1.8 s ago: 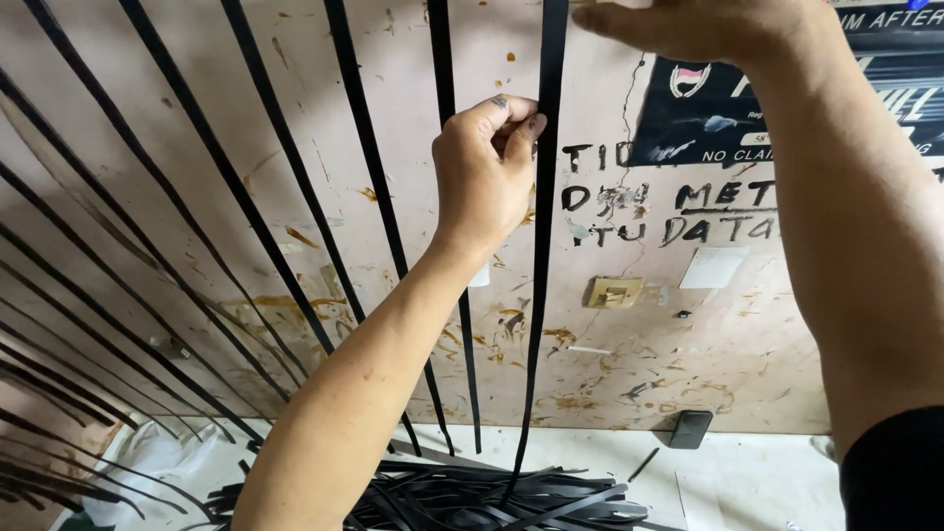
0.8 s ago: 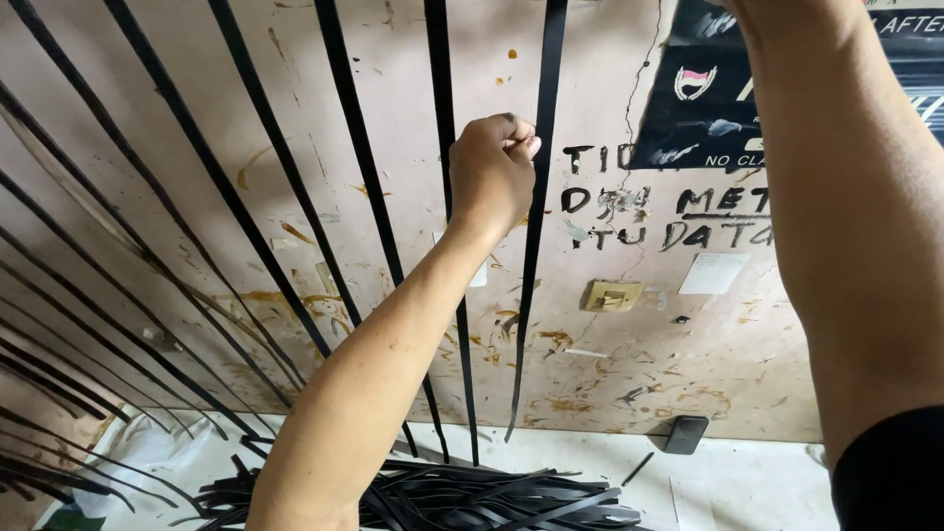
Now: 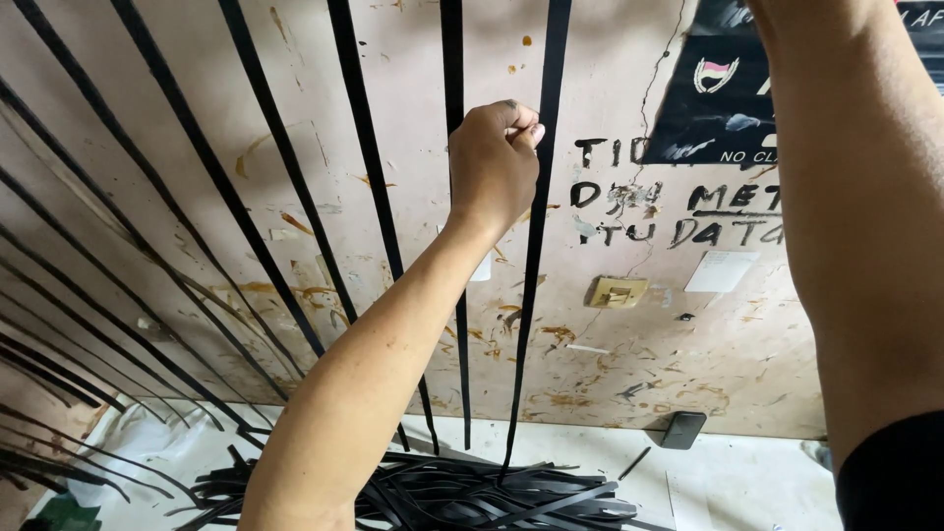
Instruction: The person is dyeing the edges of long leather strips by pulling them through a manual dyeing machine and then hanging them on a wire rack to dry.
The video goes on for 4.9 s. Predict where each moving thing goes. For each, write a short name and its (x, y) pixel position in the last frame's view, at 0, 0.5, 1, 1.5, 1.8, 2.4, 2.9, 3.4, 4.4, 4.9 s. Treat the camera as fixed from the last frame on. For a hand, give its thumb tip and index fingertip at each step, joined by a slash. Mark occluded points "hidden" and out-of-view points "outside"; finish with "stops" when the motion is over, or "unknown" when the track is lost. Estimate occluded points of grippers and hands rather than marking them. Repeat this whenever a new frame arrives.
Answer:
long black leather strip: (544, 177) (545, 160) (510, 423) stops
left hand: (529, 126)/(539, 124) (529, 140)/(535, 131) (544, 267)/(547, 246) outside/(478, 481) outside outside outside outside outside outside

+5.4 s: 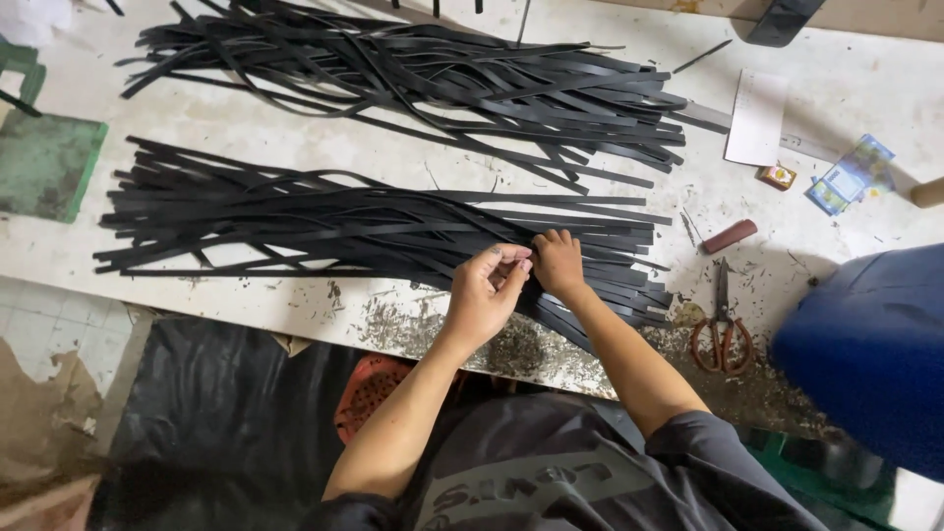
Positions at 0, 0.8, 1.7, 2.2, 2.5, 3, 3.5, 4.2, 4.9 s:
long black leather strip: (528, 243) (744, 222) outside outside outside outside outside outside outside
left hand: (525, 263)/(529, 254) (743, 230)/(761, 212) outside outside outside outside outside outside outside
right hand: (531, 256)/(535, 246) (763, 261)/(771, 235) outside outside outside outside outside outside outside

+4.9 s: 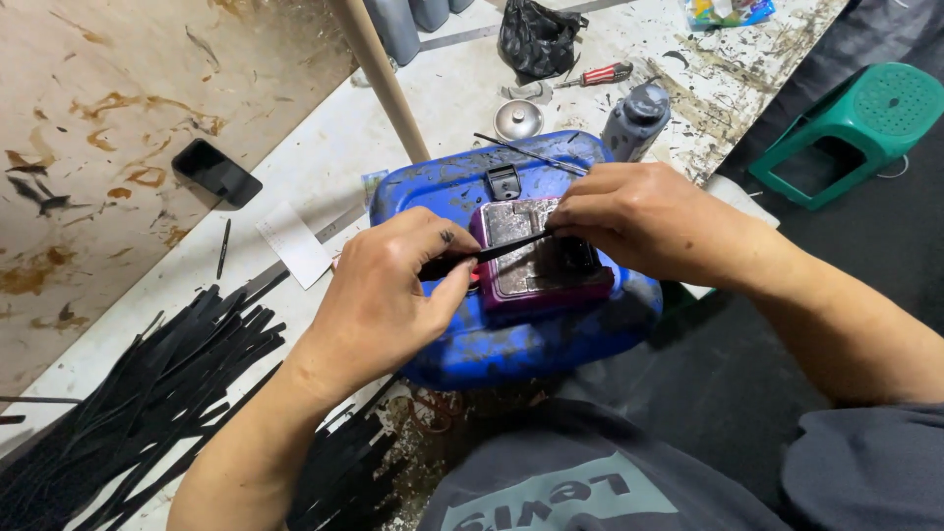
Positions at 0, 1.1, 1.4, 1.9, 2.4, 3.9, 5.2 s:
long black leather strip: (509, 246) (573, 232) (566, 235) (577, 234) (579, 234) (583, 235) (588, 239)
left hand: (466, 266)/(473, 255) (533, 252)/(537, 246) (543, 252)/(546, 247) (542, 248)/(542, 249) (544, 247)/(544, 248) (544, 247)/(544, 250) (552, 244)/(542, 252)
right hand: (565, 229)/(557, 228) (621, 231)/(625, 229) (589, 238)/(582, 227) (608, 234)/(607, 227) (617, 234)/(618, 227) (620, 239)/(623, 230) (623, 237)/(630, 235)

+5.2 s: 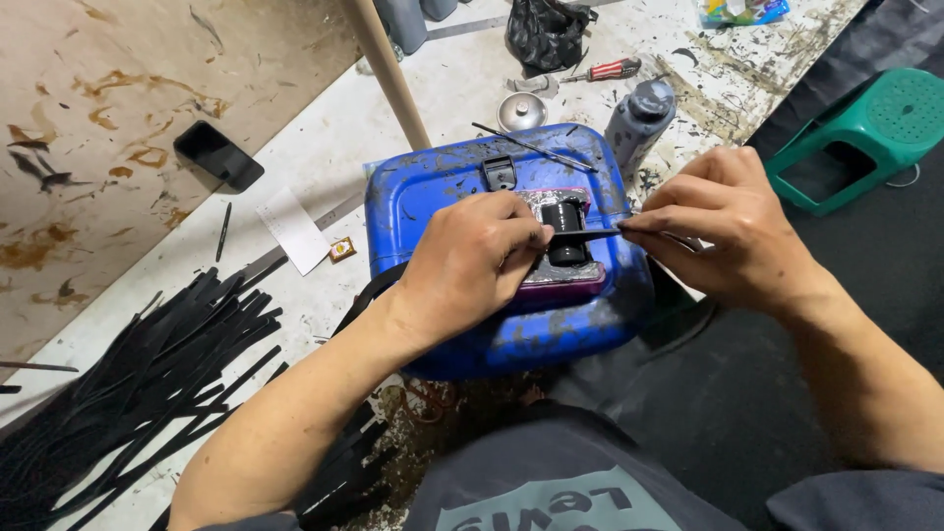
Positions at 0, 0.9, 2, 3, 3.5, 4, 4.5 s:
right hand: (617, 233)/(624, 231) (609, 242)/(612, 234) (627, 246)/(636, 234) (604, 251)/(606, 231) (601, 251)/(604, 230) (596, 243)/(594, 229) (593, 243)/(593, 231)

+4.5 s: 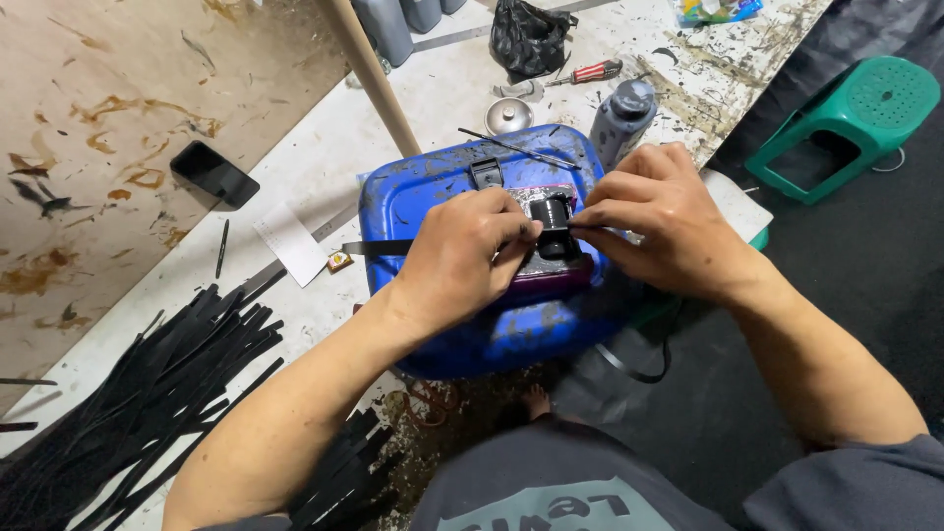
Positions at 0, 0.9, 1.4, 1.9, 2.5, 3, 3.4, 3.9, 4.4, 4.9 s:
long black leather strip: (561, 229) (562, 232) (558, 232) (558, 231) (577, 230) (583, 229) (577, 229) (575, 228) (605, 224) (641, 218)
left hand: (534, 236)/(527, 240) (532, 239)/(531, 238) (533, 239)/(531, 239) (531, 237)/(529, 237) (524, 240)/(530, 238) (522, 238)/(529, 236) (522, 238)/(530, 236) (523, 233)/(526, 244) (545, 228)/(544, 229) (574, 218)/(581, 211)
right hand: (579, 236)/(579, 225) (580, 241)/(582, 226) (574, 241)/(573, 230) (576, 240)/(577, 230) (603, 238)/(606, 226) (612, 231)/(622, 224) (595, 234)/(602, 226) (592, 225)/(609, 226) (630, 219)/(643, 216) (677, 206)/(696, 209)

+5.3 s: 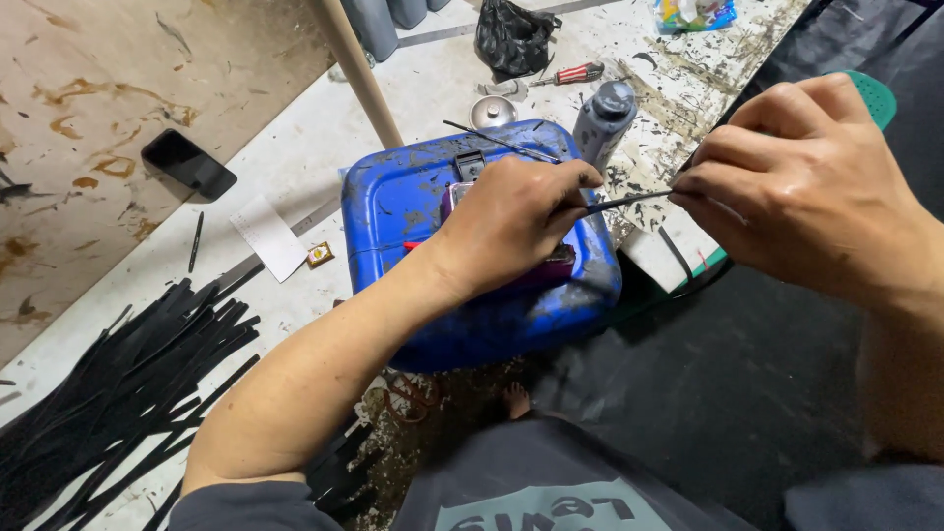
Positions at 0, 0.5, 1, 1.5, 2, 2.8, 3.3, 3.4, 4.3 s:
long black leather strip: (631, 199) (626, 191) (631, 194) (675, 220) (626, 349) outside outside outside outside
left hand: (576, 209)/(595, 185) (577, 210)/(583, 191) (581, 212)/(588, 194) (619, 236)/(625, 217) (601, 353)/(600, 375) outside outside outside outside
right hand: (664, 184)/(693, 188) (647, 175)/(698, 188) (658, 184)/(715, 197) (706, 236)/(735, 253) (654, 379)/(672, 373) outside outside outside outside

